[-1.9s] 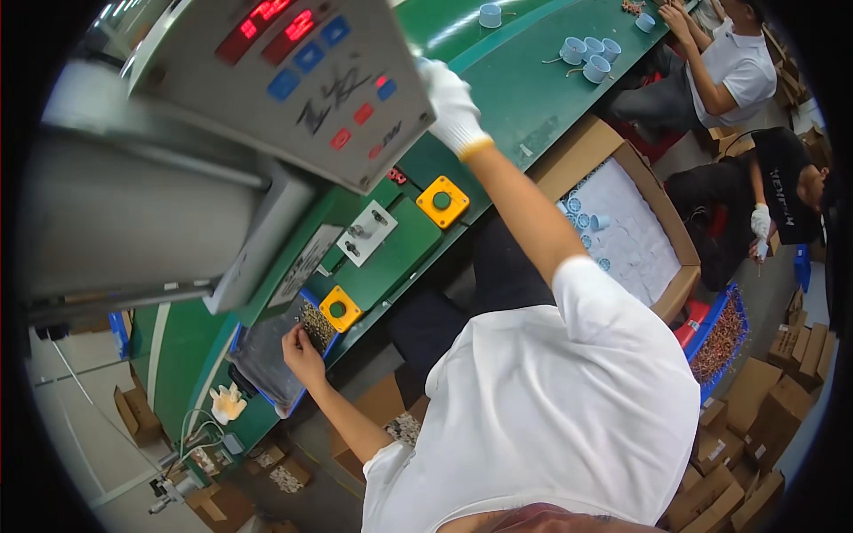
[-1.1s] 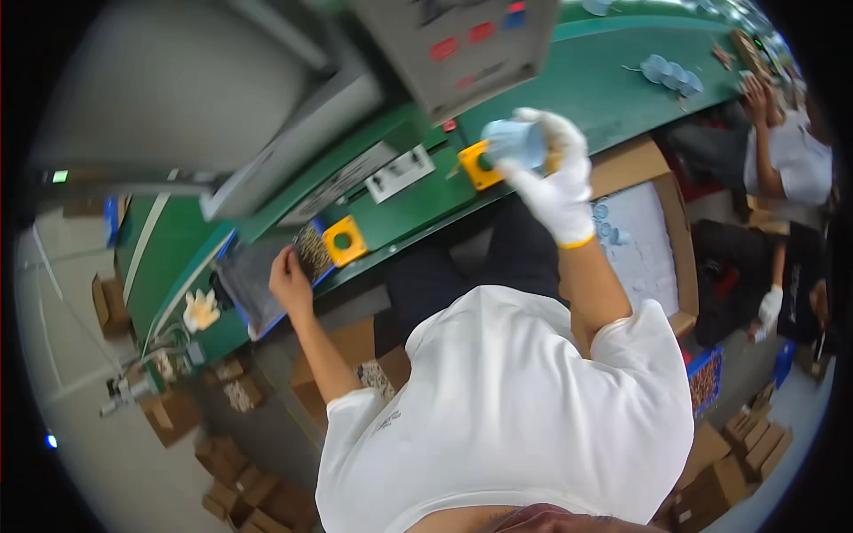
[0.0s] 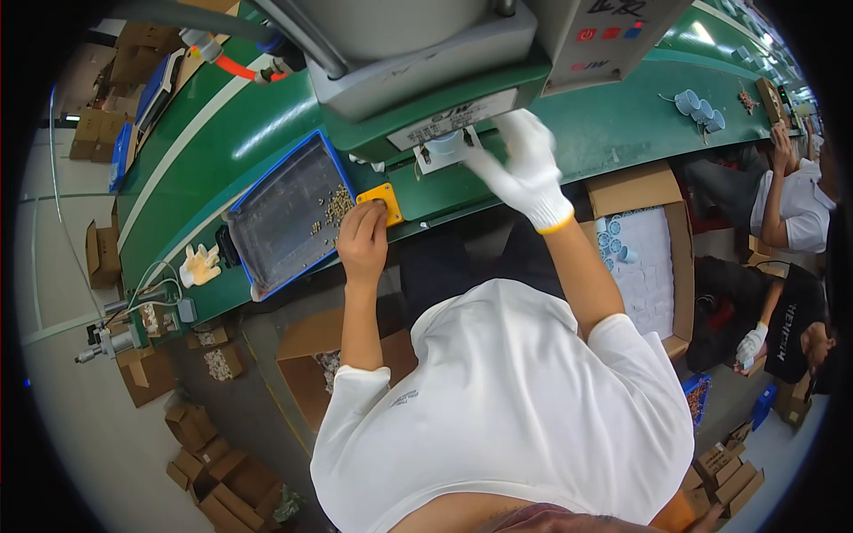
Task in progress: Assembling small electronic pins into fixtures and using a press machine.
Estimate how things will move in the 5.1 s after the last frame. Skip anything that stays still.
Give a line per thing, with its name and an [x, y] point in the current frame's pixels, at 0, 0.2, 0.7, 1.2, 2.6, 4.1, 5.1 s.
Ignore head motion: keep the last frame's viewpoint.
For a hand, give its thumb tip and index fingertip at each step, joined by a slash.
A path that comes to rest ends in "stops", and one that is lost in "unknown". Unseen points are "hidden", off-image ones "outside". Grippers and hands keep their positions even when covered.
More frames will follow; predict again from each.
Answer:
left hand: [384, 213]/[383, 208] [385, 213]/[382, 207] [379, 210]/[378, 204] [381, 210]/[380, 205] [441, 120]/[432, 111] [337, 193]/[328, 183] [344, 195]/[342, 193]
right hand: [482, 153]/[487, 127] [543, 161]/[541, 148] [537, 162]/[536, 150] [537, 161]/[537, 149] [535, 167]/[537, 151] [532, 159]/[537, 143] [428, 167]/[449, 123]

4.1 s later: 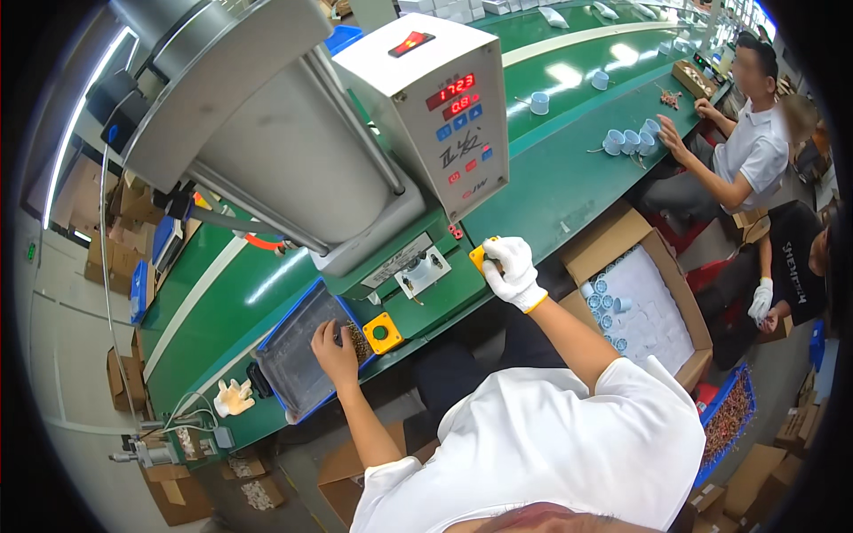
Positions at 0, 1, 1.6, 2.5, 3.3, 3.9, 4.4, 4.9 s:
light blue plastic cup housing: [418, 268] [415, 274] [461, 124] hidden hidden hidden hidden hidden
light blue plastic cup housing: [646, 144] [646, 144] [646, 144] [571, 183] [421, 269] stops
left hand: [347, 330]/[337, 323] [353, 331]/[351, 330] [345, 334]/[344, 333] [356, 341]/[351, 336] [356, 341]/[352, 340] [377, 347]/[375, 343] [380, 333]/[377, 332] [376, 327]/[376, 333]
right hand: [490, 262]/[487, 248] [405, 295]/[412, 257] [456, 135]/[464, 130] [554, 201]/[564, 190] [411, 277]/[413, 251] [462, 268]/[464, 249] [479, 266]/[485, 262] [490, 255]/[486, 244]

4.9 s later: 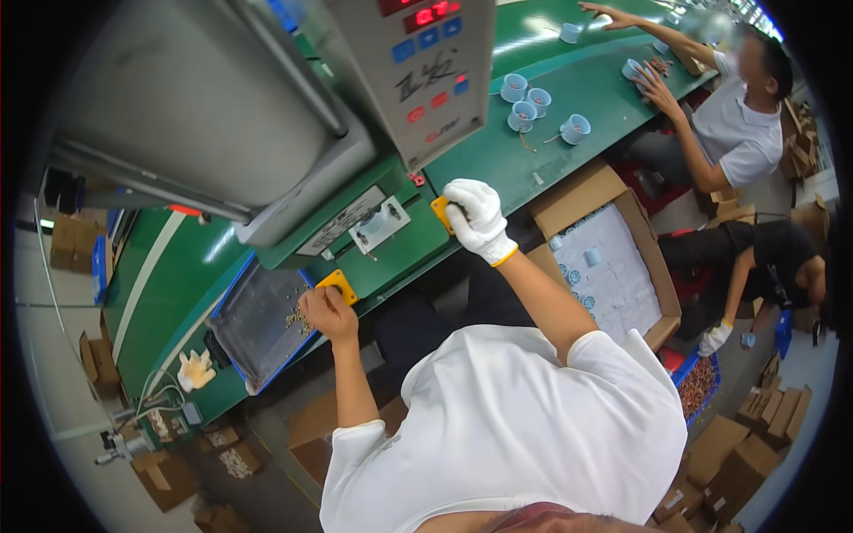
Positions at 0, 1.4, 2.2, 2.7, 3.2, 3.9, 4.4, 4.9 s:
light blue plastic cup housing: [373, 223] [373, 223] [373, 223] hidden hidden hidden [475, 142] hidden
light blue plastic cup housing: [543, 41] [543, 41] [543, 41] [543, 41] [513, 48] stops
light blue plastic cup housing: [522, 116] [522, 116] [522, 116] [522, 116] [522, 116] [522, 116] [522, 116] [474, 152]
left hand: [329, 286]/[330, 292] [359, 209]/[351, 204] [336, 289]/[330, 291] [325, 292]/[321, 285] [310, 307]/[313, 309] [320, 282]/[312, 275] [293, 309]/[283, 301] [302, 326]/[296, 323]
right hand: [453, 205]/[449, 193] [450, 206]/[447, 194] [450, 220]/[455, 209] [518, 47]/[527, 34] [523, 60]/[520, 56] [363, 237]/[364, 213] [440, 143]/[456, 107] [482, 107]/[491, 91]

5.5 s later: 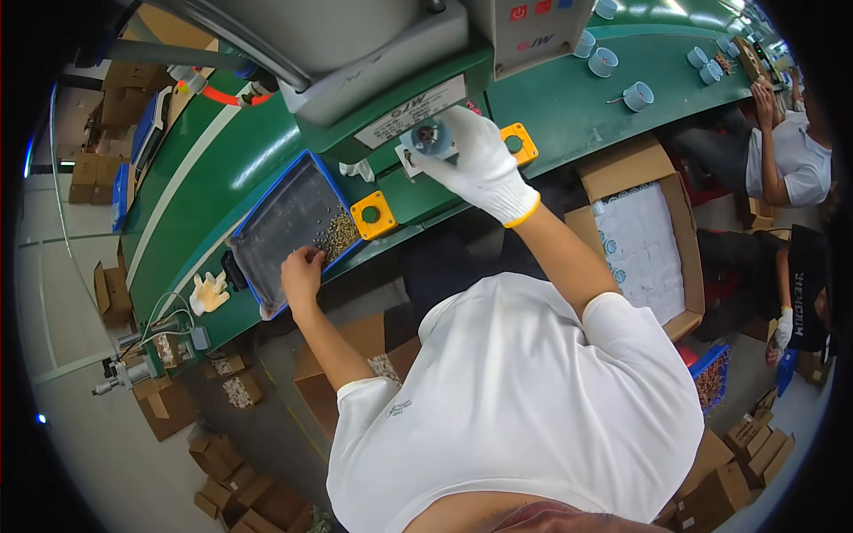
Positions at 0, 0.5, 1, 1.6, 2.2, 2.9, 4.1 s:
left hand: [321, 253]/[313, 251] [327, 256]/[319, 251] [341, 243]/[335, 241] [337, 228]/[336, 227] [385, 206]/[380, 204] [387, 197]/[383, 190] [407, 127]/[400, 124]
right hand: [421, 160]/[429, 114] [416, 157]/[424, 120] [417, 149]/[433, 124] [519, 154]/[516, 141] [527, 140]/[519, 133] [520, 149]/[517, 134] [516, 150]/[513, 135]

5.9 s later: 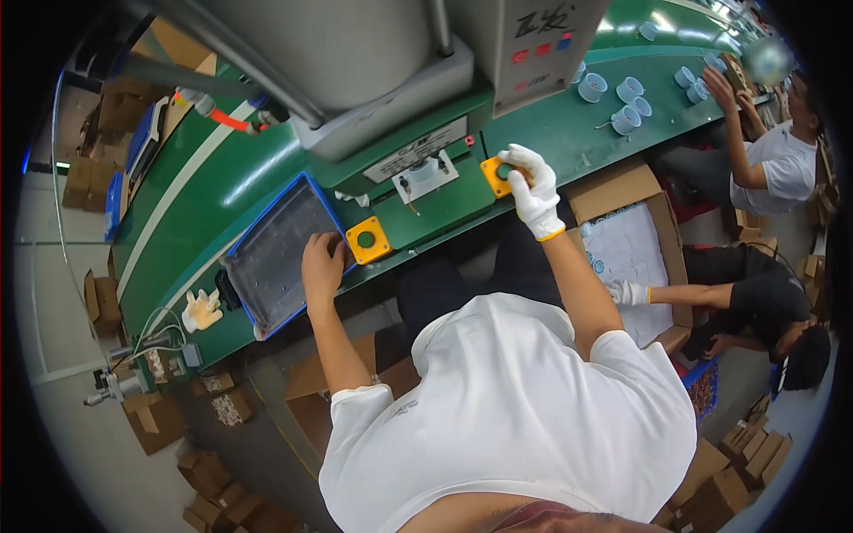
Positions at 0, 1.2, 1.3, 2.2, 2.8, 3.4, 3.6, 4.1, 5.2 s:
light blue plastic cup housing: [625, 120] [625, 120] [625, 120] [622, 120] [411, 168] [428, 167] [426, 169] [427, 177] [415, 169]
left hand: [340, 243]/[336, 237] [327, 246]/[322, 249] [326, 246]/[322, 248] [327, 243]/[322, 238] [330, 236]/[326, 236] [373, 245]/[370, 242] stops
right hand: [513, 171]/[510, 151] [401, 175]/[420, 163] [406, 172]/[426, 163] [618, 128]/[630, 123] [401, 188]/[409, 147] [406, 179]/[417, 148] [406, 181]/[417, 149] [402, 182]/[410, 150] [501, 179]/[498, 161]

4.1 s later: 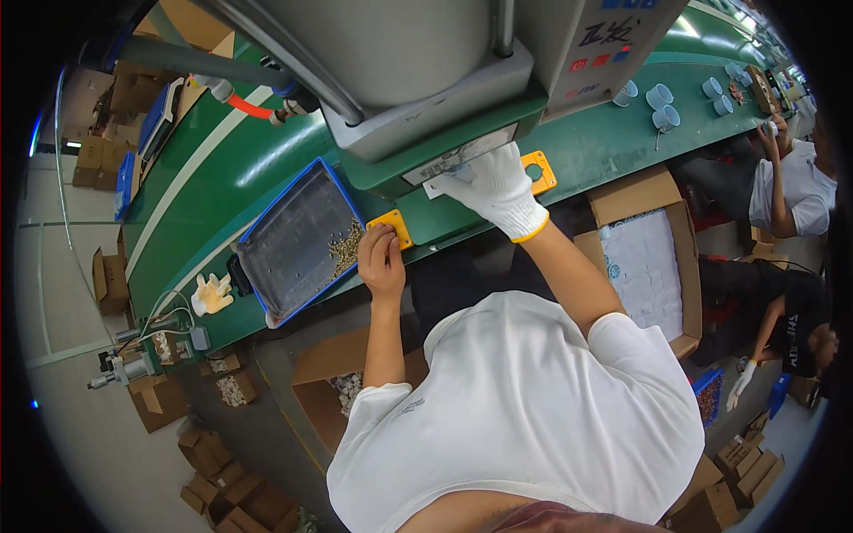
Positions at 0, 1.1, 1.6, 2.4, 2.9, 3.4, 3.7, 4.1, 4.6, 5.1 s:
left hand: [393, 236]/[391, 234] [392, 237]/[388, 235] [385, 235]/[383, 233] [383, 233]/[381, 232] [392, 204]/[386, 202] [437, 149]/[430, 134] [427, 154]/[416, 139] [430, 149]/[419, 138] [388, 233]/[379, 232] [356, 225]/[349, 215]
right hand: [433, 175]/[445, 143] [534, 180]/[532, 162] [532, 204]/[522, 199] [550, 441]/[516, 458] [527, 194]/[525, 165] [526, 185]/[523, 166] [521, 191]/[520, 172] [521, 189]/[519, 169] [521, 188]/[526, 173] [536, 179]/[536, 159]

